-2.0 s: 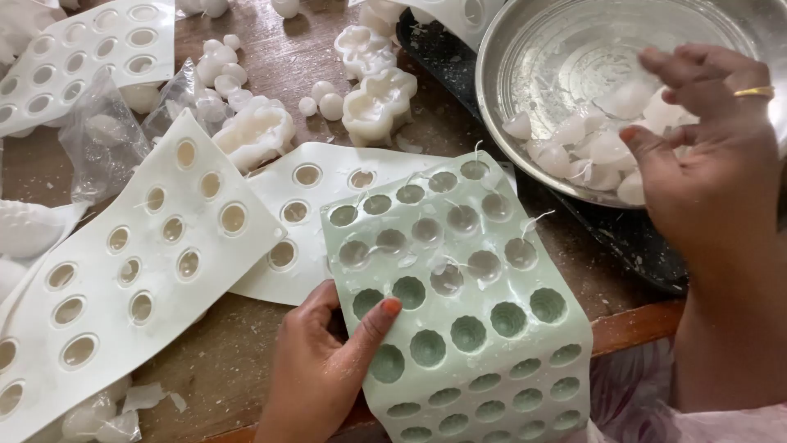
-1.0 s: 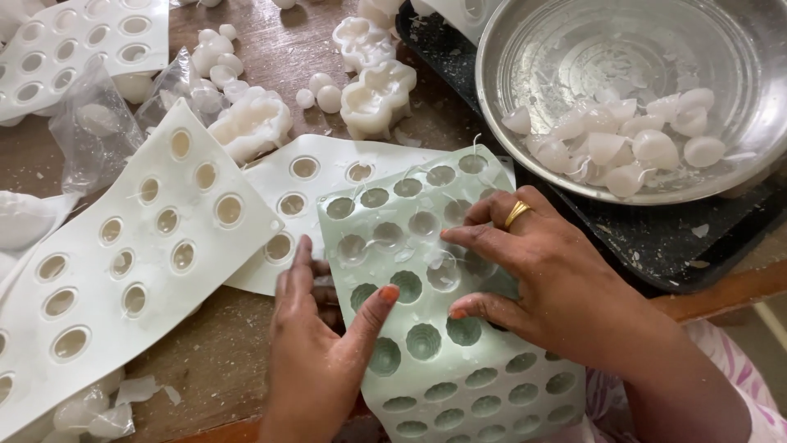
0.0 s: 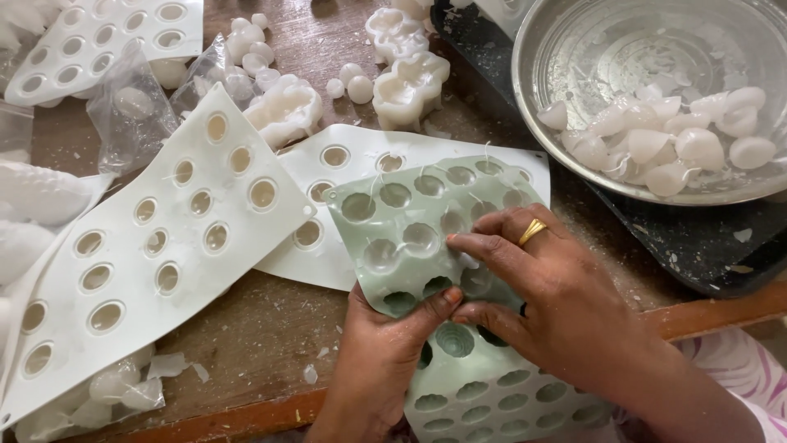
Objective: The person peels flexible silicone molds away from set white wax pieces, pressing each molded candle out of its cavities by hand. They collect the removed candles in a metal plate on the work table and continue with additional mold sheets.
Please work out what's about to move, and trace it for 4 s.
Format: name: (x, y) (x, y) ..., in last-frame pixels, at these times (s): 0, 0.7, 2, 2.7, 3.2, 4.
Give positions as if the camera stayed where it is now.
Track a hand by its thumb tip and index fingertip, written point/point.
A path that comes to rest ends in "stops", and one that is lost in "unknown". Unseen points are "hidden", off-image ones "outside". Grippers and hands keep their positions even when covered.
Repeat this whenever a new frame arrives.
green silicone mold: (461, 302) (469, 313) (487, 304) (489, 303) (483, 313) (475, 296)
small white wax candle: (475, 279) (483, 285) (603, 226) (604, 243) (595, 250) (581, 262)
left hand: (455, 294)/(434, 252) (445, 298)/(421, 255) (439, 295)/(372, 246) (518, 364)/(478, 284) (522, 352)/(521, 290) (533, 296)/(512, 245)
right hand: (462, 318)/(453, 243) (482, 310)/(480, 248) (541, 259)/(533, 228) (544, 270)/(547, 256) (540, 320)/(523, 259) (539, 296)/(529, 256)

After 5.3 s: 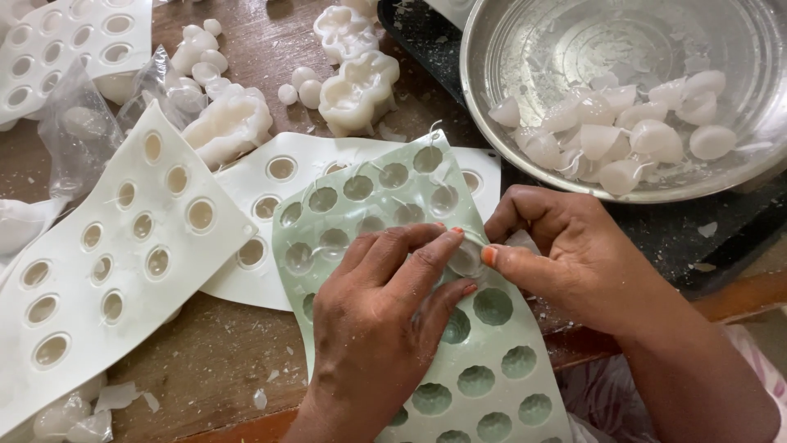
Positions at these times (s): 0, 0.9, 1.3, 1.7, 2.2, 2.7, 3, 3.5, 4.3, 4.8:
small white wax candle: (465, 257) (455, 259) (454, 260) (459, 259) (458, 260) (463, 256) (464, 255) (447, 245) (390, 244) (367, 302)
left hand: (471, 286)/(452, 232) (473, 276)/(445, 239) (470, 279)/(444, 238) (466, 278)/(455, 232) (464, 278)/(456, 231) (466, 278)/(451, 230) (465, 275)/(448, 229) (446, 270)/(441, 222) (394, 267)/(397, 229) (431, 265)/(411, 254)
right hand: (493, 256)/(488, 249) (488, 260)/(484, 238) (489, 262)/(480, 245) (492, 257)/(483, 245) (493, 256)/(493, 242) (492, 256)/(496, 243) (491, 256)/(494, 241) (492, 252)/(491, 214) (459, 288)/(460, 202) (463, 277)/(450, 229)

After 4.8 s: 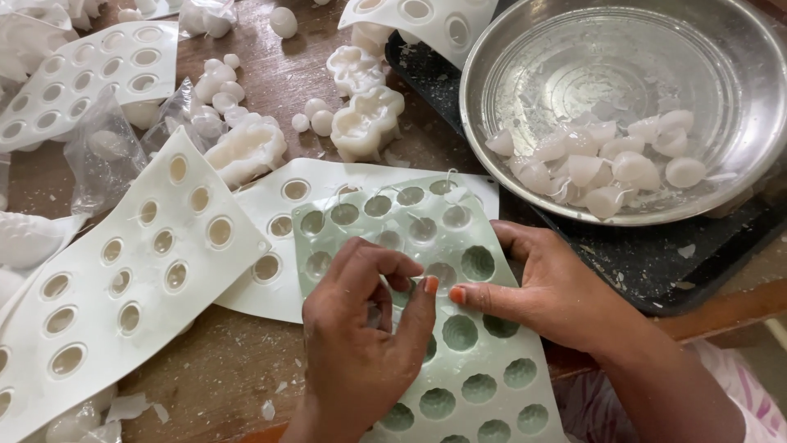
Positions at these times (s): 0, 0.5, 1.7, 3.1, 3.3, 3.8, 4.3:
green silicone mold: (428, 314) (424, 308) (424, 302) (422, 293) (412, 300) stops
small white wax candle: (440, 277) (440, 277) (440, 277) (424, 286) (405, 266) (481, 245) hidden
left hand: (429, 283)/(411, 274) (458, 322)/(417, 256) (456, 312)/(432, 260) (447, 301)/(418, 268) (421, 274)/(416, 250) (476, 267)/(477, 203) (422, 310)/(406, 263)
right hand: (458, 296)/(447, 252) (466, 291)/(450, 247) (469, 295)/(449, 242) (468, 288)/(450, 252) (483, 257)/(526, 222) (517, 215)/(466, 218) (618, 136)/(613, 106)

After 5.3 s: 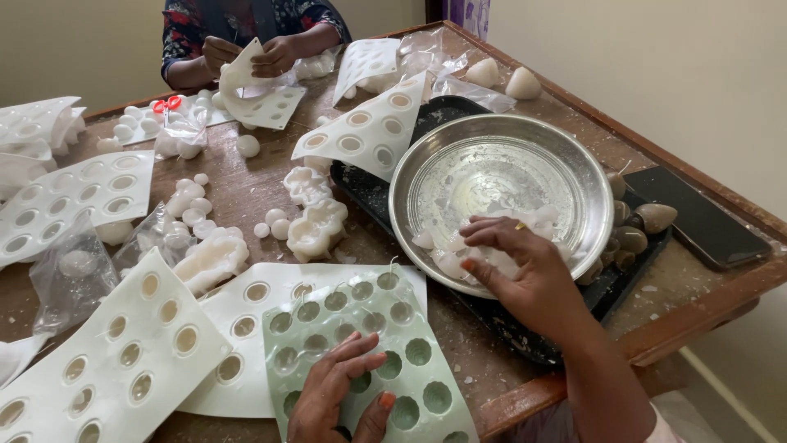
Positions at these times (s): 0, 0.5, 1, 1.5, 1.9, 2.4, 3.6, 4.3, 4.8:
green silicone mold: (369, 363) (369, 363) (369, 363) (369, 363) (369, 363) (369, 363) (362, 384) (364, 384) (355, 376)
round steel plate: (502, 204) (502, 204) (483, 193) (312, 244) (414, 268) (434, 211) (460, 213) stops
left hand: (391, 392)/(379, 359) (383, 390)/(373, 353) (407, 401)/(389, 352) (396, 412)/(387, 349) (409, 406)/(392, 357) (414, 399)/(396, 351) (390, 404)/(372, 369) (387, 417)/(381, 393) (376, 351)/(356, 315)
right hand: (462, 268)/(464, 250) (552, 296)/(516, 301) (505, 255)/(479, 265) (437, 319)/(408, 346) (491, 324)/(474, 339) (506, 253)/(490, 266) (392, 346)/(396, 325) (411, 345)/(438, 346) (390, 347)/(409, 341)

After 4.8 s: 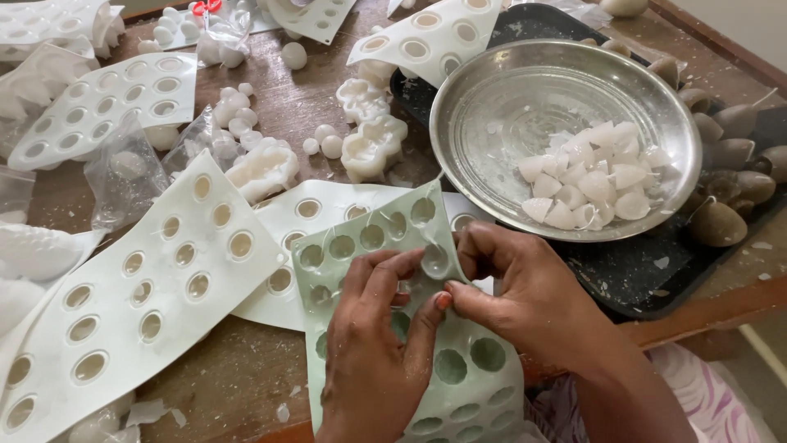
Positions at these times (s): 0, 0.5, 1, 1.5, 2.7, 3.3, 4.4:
green silicone mold: (412, 320) (407, 283) (410, 301) (402, 301) (404, 306) (404, 300) (399, 305)
small white wax candle: (435, 260) (435, 260) (435, 260) (435, 272) (428, 277) (429, 272) (435, 272)
left hand: (441, 296)/(420, 251) (452, 318)/(438, 251) (455, 308)/(431, 249) (448, 299)/(423, 257) (444, 300)/(425, 281) (443, 302)/(430, 288) (438, 295)/(431, 283)
right hand: (451, 293)/(473, 289) (467, 280)/(452, 246) (465, 282)/(454, 235) (469, 293)/(457, 261) (465, 293)/(451, 276) (455, 301)/(436, 272) (453, 284)/(446, 276)

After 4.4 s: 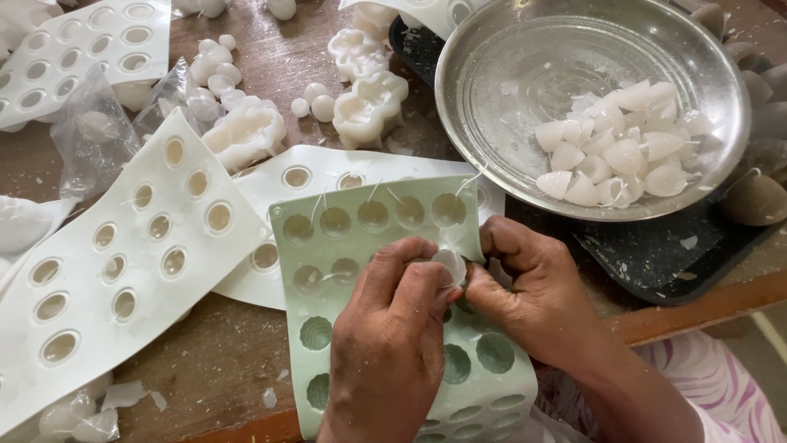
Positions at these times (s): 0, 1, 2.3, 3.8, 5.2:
green silicone mold: (403, 314) (408, 314) (418, 308) stops
small white wax candle: (448, 267) (418, 260) (393, 287) hidden hidden
left hand: (447, 287)/(439, 274) (417, 268)/(415, 235) (432, 277)/(429, 250) (440, 285)/(426, 244) (440, 280)/(432, 243)
right hand: (463, 273)/(456, 263) (468, 274)/(451, 260) (452, 269)/(456, 212) (455, 276)/(446, 234) (461, 281)/(448, 237)

